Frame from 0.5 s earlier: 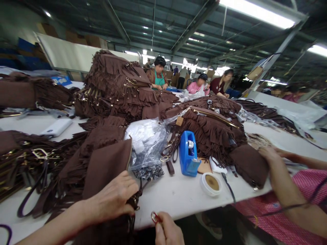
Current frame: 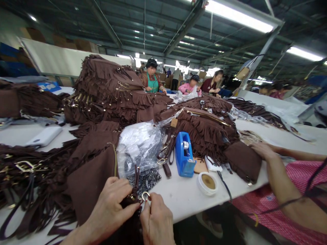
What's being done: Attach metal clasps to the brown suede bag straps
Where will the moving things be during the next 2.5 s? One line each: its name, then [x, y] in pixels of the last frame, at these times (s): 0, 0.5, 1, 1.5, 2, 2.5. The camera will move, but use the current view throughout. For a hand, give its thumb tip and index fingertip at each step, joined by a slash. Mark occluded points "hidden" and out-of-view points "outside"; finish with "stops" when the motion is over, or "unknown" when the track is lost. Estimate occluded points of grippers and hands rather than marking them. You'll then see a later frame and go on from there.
brown strap with gold clasps: [146, 197] [147, 193] [150, 192] stops
left hand: [136, 197]/[128, 204] [140, 190]/[135, 200] [143, 188]/[139, 197] [143, 189]/[140, 197] [144, 190]/[142, 197] [148, 189]/[142, 197]
right hand: [151, 201]/[146, 203] [151, 198]/[147, 198] [151, 197]/[150, 195] [153, 196]/[150, 198] stops

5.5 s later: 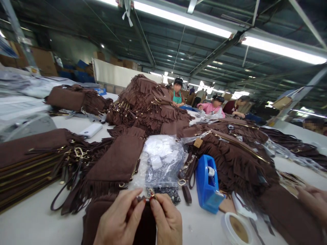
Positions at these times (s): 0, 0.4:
brown suede fringed bag: [110, 219] [103, 222]
left hand: [141, 200]/[142, 189] [144, 196]/[147, 196]

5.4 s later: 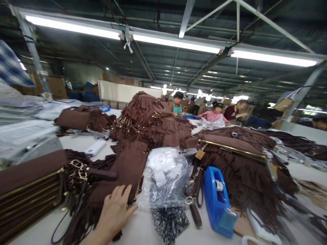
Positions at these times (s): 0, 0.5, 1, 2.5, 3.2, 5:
brown suede fringed bag: [120, 177] [123, 172] [129, 201] hidden [106, 210] outside
brown strap with gold clasps: hidden hidden hidden [194, 210] [203, 199] outside
left hand: [128, 201]/[127, 186] [118, 183]/[119, 184] [136, 233]/[141, 228] unknown

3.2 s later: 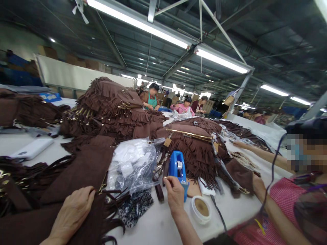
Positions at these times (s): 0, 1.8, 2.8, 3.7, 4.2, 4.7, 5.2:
brown suede fringed bag: [54, 219] outside outside outside outside outside outside
brown strap with gold clasps: [166, 178] [128, 244] outside hidden hidden outside [119, 224]
left hand: [88, 196]/[93, 193] [116, 232]/[120, 237] [121, 242]/outside outside [99, 200]/[95, 194] [98, 223]/[91, 222] [104, 234]/[92, 241]
right hand: [166, 178]/[164, 182] [130, 232]/[121, 234] outside unknown

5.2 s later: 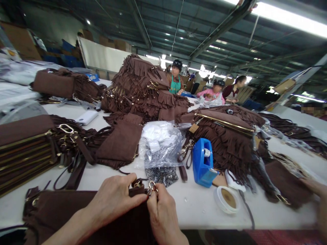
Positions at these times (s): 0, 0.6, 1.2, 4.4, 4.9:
brown suede fringed bag: [87, 219] [110, 233] [132, 227] hidden [90, 231]
brown strap with gold clasps: [152, 187] [152, 190] [157, 208] [115, 201] [120, 198]
left hand: [141, 191]/[133, 193] [143, 190]/[139, 190] unknown
right hand: [154, 191]/[149, 194] [155, 195]/[149, 197] [161, 212]/[157, 215] [120, 194]/[126, 201] [123, 198]/[118, 205]

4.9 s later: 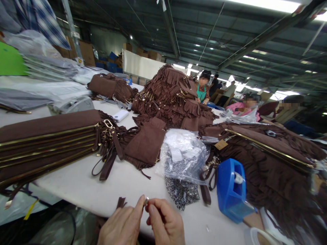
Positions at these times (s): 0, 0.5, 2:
brown suede fringed bag: [120, 228] hidden outside
brown strap with gold clasps: [146, 203] [147, 205] [143, 218]
right hand: [150, 204]/[143, 209] [151, 204]/[148, 217] [147, 215]/[146, 215]

